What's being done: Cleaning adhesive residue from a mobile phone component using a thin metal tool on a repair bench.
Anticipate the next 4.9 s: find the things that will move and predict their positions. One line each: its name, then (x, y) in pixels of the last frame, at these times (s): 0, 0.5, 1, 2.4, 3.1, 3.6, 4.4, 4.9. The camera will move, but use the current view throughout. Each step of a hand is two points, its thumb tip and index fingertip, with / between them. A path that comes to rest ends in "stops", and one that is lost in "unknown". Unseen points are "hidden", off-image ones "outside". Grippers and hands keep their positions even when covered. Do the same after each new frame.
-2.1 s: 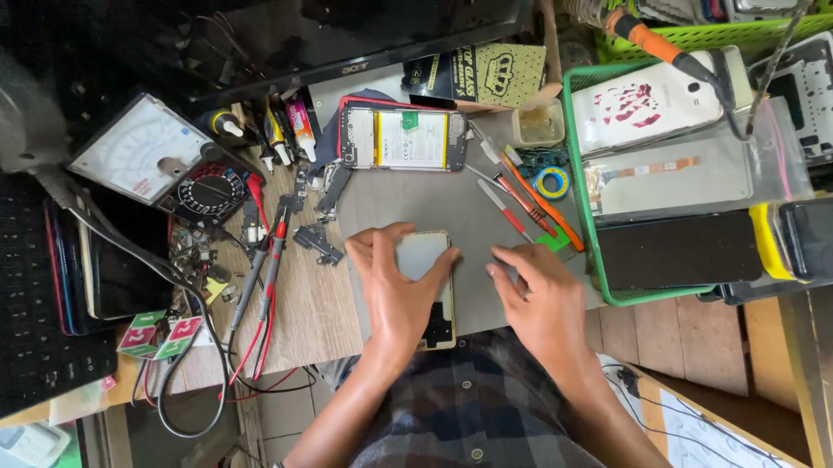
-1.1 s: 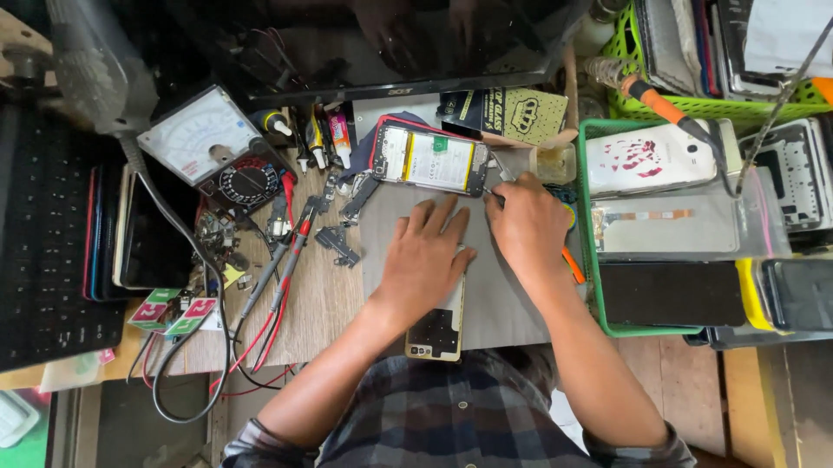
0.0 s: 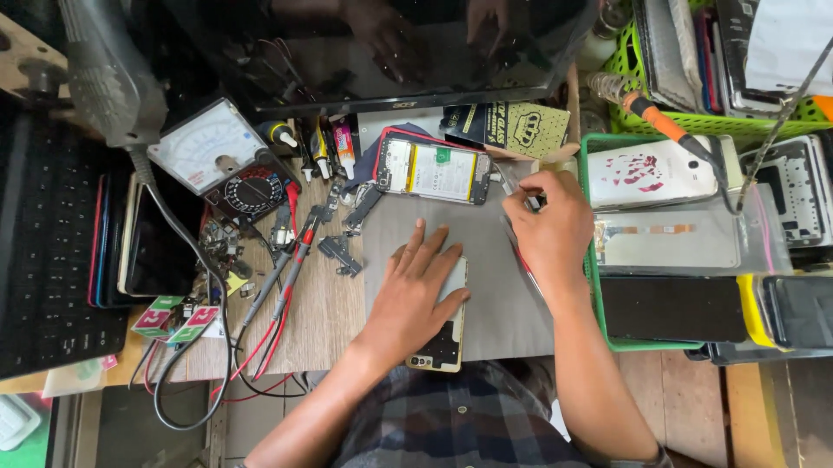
phone back cover, red outside and pale inside: (440, 312) (440, 312) (440, 312) (416, 275) (454, 276) (421, 300) (476, 252) (448, 275)
thin metal scraper tool: hidden (574, 286) (522, 339) (432, 304) (460, 312) (467, 299) (478, 277) (499, 284)
left hand: (469, 290)/(459, 248) (459, 306)/(448, 264) (402, 333)/(402, 326) (232, 332)/(219, 327) (264, 327)/(250, 322) (228, 331)/(217, 329) (262, 329)/(250, 326) (463, 329)/(444, 283)
right hand: (520, 195)/(525, 189) (549, 251)/(550, 248) (539, 363)/(527, 322) (448, 320)/(436, 308) (468, 334)/(457, 284) (441, 358)/(426, 310) (494, 303)/(486, 264) (468, 307)/(497, 259)

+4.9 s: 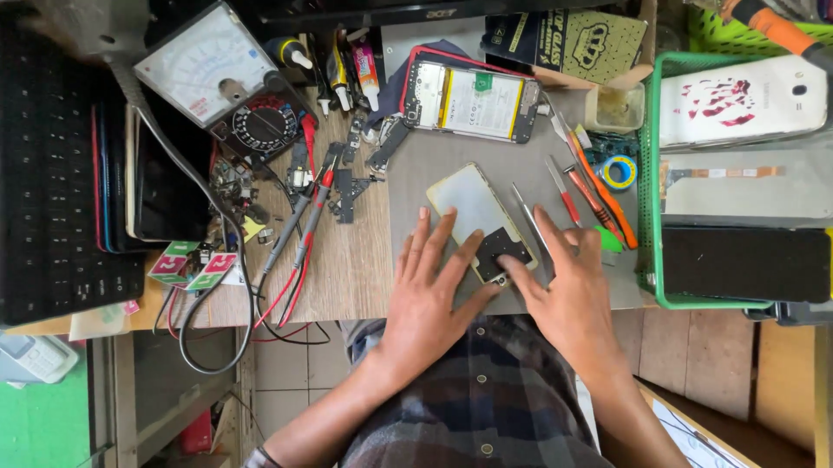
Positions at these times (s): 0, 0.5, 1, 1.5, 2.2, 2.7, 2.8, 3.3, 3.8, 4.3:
thin metal scraper tool: (539, 235) (557, 294) (562, 300) (564, 298) (561, 289) (587, 303) (601, 318) (574, 298) (565, 304) (562, 307)
left hand: (498, 284)/(479, 232) (502, 263)/(501, 227) (509, 280)/(510, 247) (511, 283)/(510, 246) (516, 287)/(513, 245) (523, 291)/(508, 247) (518, 283)/(507, 247) (511, 272)/(507, 241) stops
right hand: (502, 259)/(538, 206) (569, 306)/(553, 271) (566, 316)/(554, 273) (570, 320)/(550, 270) (569, 313)/(548, 263) (594, 296)/(573, 262) (586, 293)/(575, 260) (550, 279)/(550, 256) (535, 275)/(542, 260) (529, 278)/(533, 273)

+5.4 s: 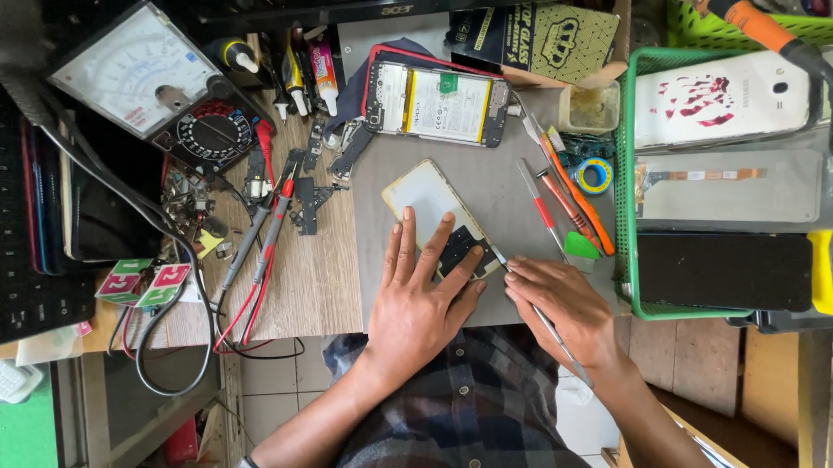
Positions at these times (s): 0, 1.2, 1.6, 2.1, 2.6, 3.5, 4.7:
thin metal scraper tool: (544, 319) (537, 307) (538, 308) (541, 310) (539, 306) (532, 294) (544, 313)
right hand: (503, 293)/(505, 282) (504, 282)/(501, 273) (503, 284)/(501, 272) (506, 285)/(504, 273) (505, 280)/(500, 268) (496, 272)/(492, 257) (509, 288)/(508, 278)

